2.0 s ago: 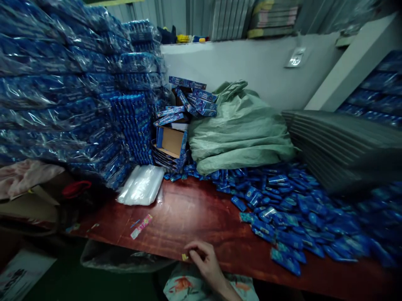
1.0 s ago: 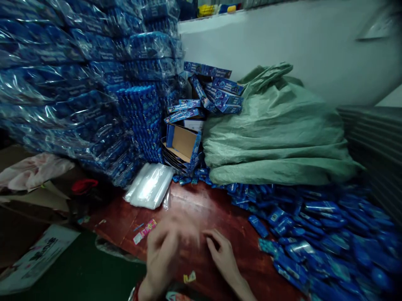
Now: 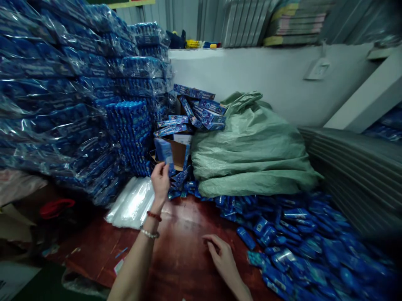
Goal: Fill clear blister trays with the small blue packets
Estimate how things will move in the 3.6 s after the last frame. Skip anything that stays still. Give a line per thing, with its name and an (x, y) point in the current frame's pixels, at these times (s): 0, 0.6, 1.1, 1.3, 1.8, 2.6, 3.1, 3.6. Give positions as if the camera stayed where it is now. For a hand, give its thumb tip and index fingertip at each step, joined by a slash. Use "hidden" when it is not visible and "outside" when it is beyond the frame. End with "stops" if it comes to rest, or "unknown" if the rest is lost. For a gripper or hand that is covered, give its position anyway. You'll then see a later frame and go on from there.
open blue cardboard display box: (171, 153) (194, 250) (201, 271) (204, 272) (202, 270) (192, 271) (172, 100) (176, 93)
left hand: (167, 165)/(169, 165) (214, 280)/(218, 278) (183, 252)/(182, 246) (183, 264)/(183, 265) (194, 209)/(200, 205) (169, 246)/(175, 238) (153, 117)/(148, 109) (178, 109)/(161, 103)
right hand: (209, 241)/(202, 239) (237, 223)/(236, 213) (229, 235)/(222, 223) (237, 234)/(229, 226) (216, 218)/(213, 214) (225, 234)/(218, 228) (241, 243)/(232, 235) (255, 262)/(243, 254)

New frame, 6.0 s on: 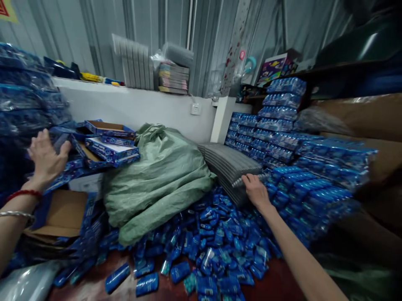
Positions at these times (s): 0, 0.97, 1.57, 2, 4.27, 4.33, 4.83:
open blue cardboard display box: (62, 144) (53, 145) stops
right hand: (247, 183)/(241, 178) (146, 270)/(150, 264) outside outside outside outside (183, 184)/(179, 184)

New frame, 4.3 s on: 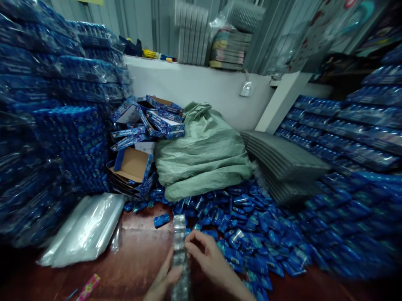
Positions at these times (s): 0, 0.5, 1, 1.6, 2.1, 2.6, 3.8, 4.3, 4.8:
stack of clear blister trays: (180, 255) (169, 250) (171, 238) (173, 252) (165, 253) (158, 254) (155, 245) (155, 241) (130, 215)
clear blister tray: hidden (222, 167) (227, 159) stops
clear blister tray: hidden hidden hidden hidden (198, 195) (191, 163) hidden hidden hidden
left hand: (183, 263)/(187, 245) (171, 252)/(177, 240) (183, 246)/(161, 223) (177, 258)/(179, 234) unknown
right hand: (185, 243)/(187, 251) (227, 164)/(221, 164) (173, 238)/(175, 239) (174, 241)/(177, 246) (205, 189)/(208, 195) (185, 174)/(184, 173) (162, 240)/(164, 245) (159, 242)/(160, 251) (210, 222)/(210, 231)

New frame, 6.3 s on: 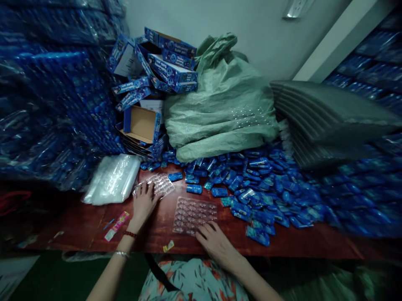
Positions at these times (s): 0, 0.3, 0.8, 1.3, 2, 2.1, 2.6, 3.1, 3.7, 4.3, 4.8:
stack of clear blister trays: (155, 187) (156, 191) (159, 196) stops
small blue packet: (175, 176) (175, 176) (180, 183) (186, 192) (187, 204) (189, 204) (189, 205) (193, 202) (199, 197) stops
small blue packet: (194, 189) (194, 189) (202, 199) (212, 212) (206, 205) (204, 204) (200, 203) (200, 200) (207, 201) stops
left hand: (159, 192)/(152, 182) (167, 182)/(165, 175) (177, 170)/(177, 170) (185, 197)/(188, 188) (183, 211)/(185, 201) (184, 210)/(187, 202) (184, 209)/(186, 207) (190, 204)/(193, 202) (195, 180)/(200, 177) (190, 208)/(198, 204) (192, 212)/(202, 206)
right hand: (200, 239)/(196, 236) (203, 202)/(199, 198) (205, 189)/(202, 183) (210, 221)/(208, 209) (209, 210)/(203, 203) (208, 209)/(202, 202) (207, 209)/(198, 200) (206, 206)/(200, 199) (219, 192)/(214, 186) (215, 216)/(209, 209) (206, 212)/(201, 205)

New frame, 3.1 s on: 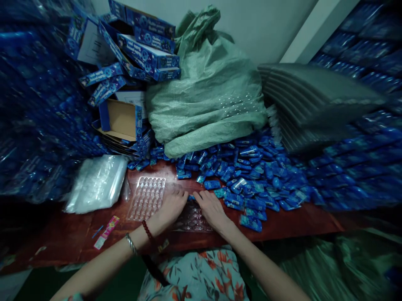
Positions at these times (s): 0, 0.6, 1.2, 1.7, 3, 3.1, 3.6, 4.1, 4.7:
small blue packet: hidden hidden (203, 207) hidden (195, 204) stops
small blue packet: hidden hidden (221, 193) (221, 193) (221, 193) (221, 193) (221, 193) (220, 193) (212, 189)
left hand: (183, 200)/(186, 199) (186, 175)/(191, 172) (182, 205)/(191, 200) (185, 209)/(195, 202) (177, 212)/(181, 202) (177, 211)/(181, 203) (180, 215)/(190, 208) (184, 176)/(180, 177) (170, 179)/(170, 171)
right hand: (199, 201)/(192, 195) (211, 185)/(206, 179) (208, 210)/(202, 204) (199, 207)/(194, 201) (206, 214)/(200, 205) (204, 215)/(197, 206) (196, 214)/(189, 206) (225, 194)/(222, 188) (220, 190)/(212, 184)

